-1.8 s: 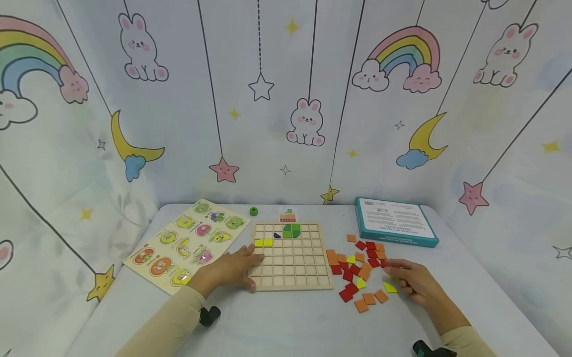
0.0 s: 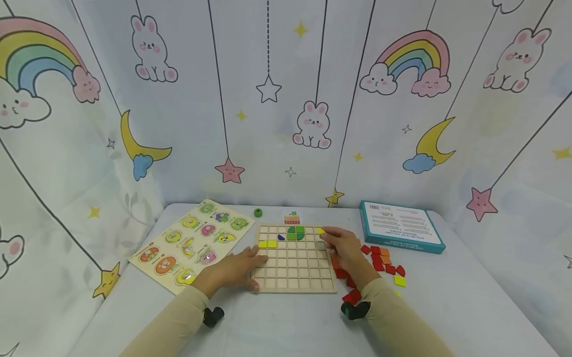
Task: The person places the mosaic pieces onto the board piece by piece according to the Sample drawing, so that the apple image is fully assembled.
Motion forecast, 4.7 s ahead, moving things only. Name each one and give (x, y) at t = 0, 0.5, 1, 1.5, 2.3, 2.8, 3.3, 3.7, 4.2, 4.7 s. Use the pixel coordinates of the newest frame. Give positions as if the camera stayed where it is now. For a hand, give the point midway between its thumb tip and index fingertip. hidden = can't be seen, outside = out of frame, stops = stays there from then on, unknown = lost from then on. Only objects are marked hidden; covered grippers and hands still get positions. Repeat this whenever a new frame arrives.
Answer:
yellow square mosaic tile: (321, 231) (287, 243) (281, 243) stops
yellow square mosaic tile: (395, 293) (395, 293) (395, 293) (395, 293) (395, 293) (395, 293) (394, 292) (392, 293) (393, 291) (369, 246)
right hand: (324, 232) (289, 243) (285, 246) (299, 240) (411, 262) (406, 283) (400, 294) (398, 295) (396, 293) (375, 243)

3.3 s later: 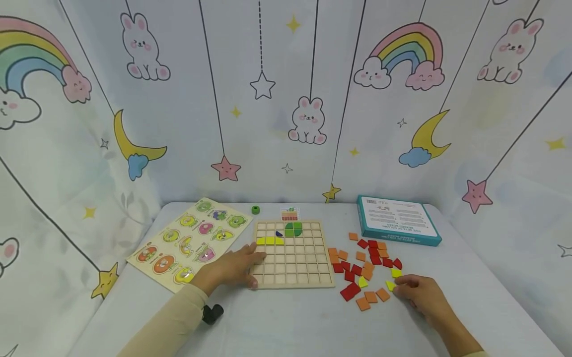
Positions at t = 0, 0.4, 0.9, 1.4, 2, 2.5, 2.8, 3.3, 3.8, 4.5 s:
yellow square mosaic tile: (391, 286) (389, 286) (390, 284) (366, 241) (303, 233) (290, 240) stops
right hand: (397, 287) (395, 288) (393, 286) (372, 237) (309, 230) (295, 239) (294, 239) (332, 231) (400, 255) (401, 273)

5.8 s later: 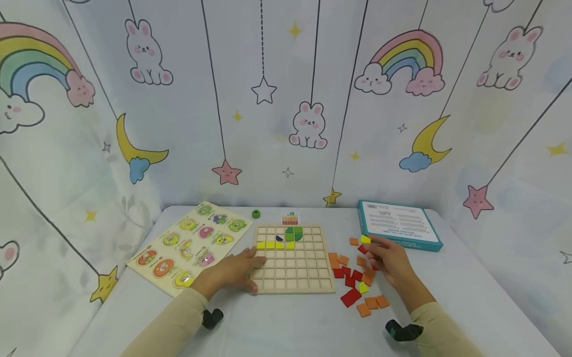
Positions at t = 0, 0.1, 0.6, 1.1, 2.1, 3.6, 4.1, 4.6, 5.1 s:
yellow square mosaic tile: (365, 239) (353, 235) (302, 243) stops
yellow square mosaic tile: (364, 288) (364, 288) (364, 288) (364, 288) (364, 288) (351, 239) (314, 240) (308, 244) (309, 245)
right hand: (370, 239) (356, 236) (305, 243) (309, 240) (373, 278) (356, 237) (318, 240) (313, 246) (334, 240)

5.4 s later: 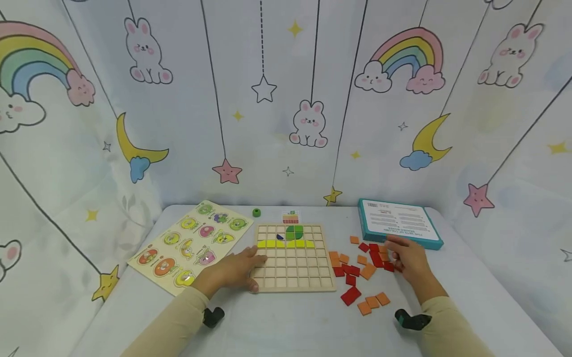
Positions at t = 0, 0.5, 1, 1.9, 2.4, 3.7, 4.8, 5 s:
orange square mosaic tile: (383, 249) (383, 249) (387, 249) (311, 252) stops
orange square mosaic tile: (343, 258) (343, 258) (343, 258) (343, 258) (343, 258) (343, 258) (344, 243) (330, 244)
right hand: (387, 240) (391, 247) (390, 250) (315, 250) (325, 243) (349, 254) (347, 242) (335, 244)

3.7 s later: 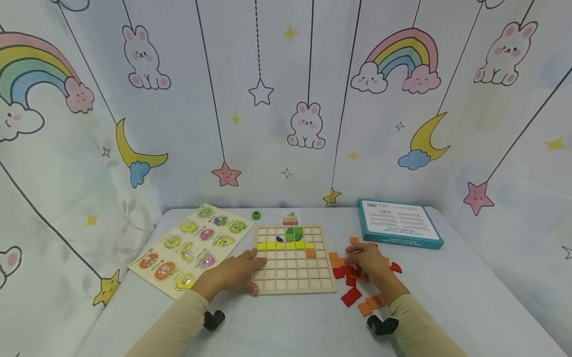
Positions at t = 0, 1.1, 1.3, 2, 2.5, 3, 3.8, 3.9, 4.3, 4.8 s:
orange square mosaic tile: (343, 261) (343, 244) (330, 245) (312, 262) stops
orange square mosaic tile: (333, 257) (333, 257) (333, 257) (333, 257) (333, 257) (333, 257) (337, 249) (339, 245) (340, 241) (328, 239)
right hand: (348, 255) (347, 242) (334, 245) (315, 262) (327, 249) (346, 249) (340, 249) (343, 245) (345, 238) (331, 239)

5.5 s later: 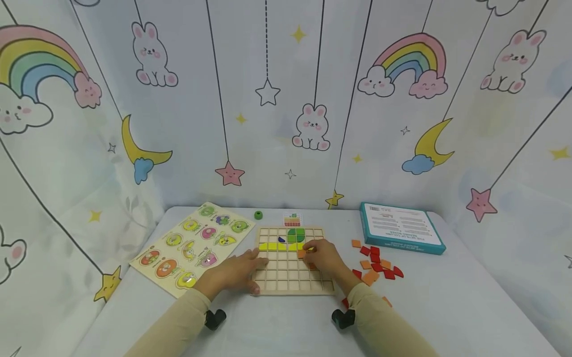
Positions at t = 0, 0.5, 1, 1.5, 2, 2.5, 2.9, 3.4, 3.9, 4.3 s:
orange square mosaic tile: (356, 243) (356, 243) (357, 243) (355, 244) (359, 229) (360, 224) (357, 222) (316, 246) (303, 263) (304, 263)
right hand: (304, 255) (317, 249) (361, 239) (359, 246) (361, 226) (364, 221) (361, 221) (319, 246) (305, 264) (331, 248)

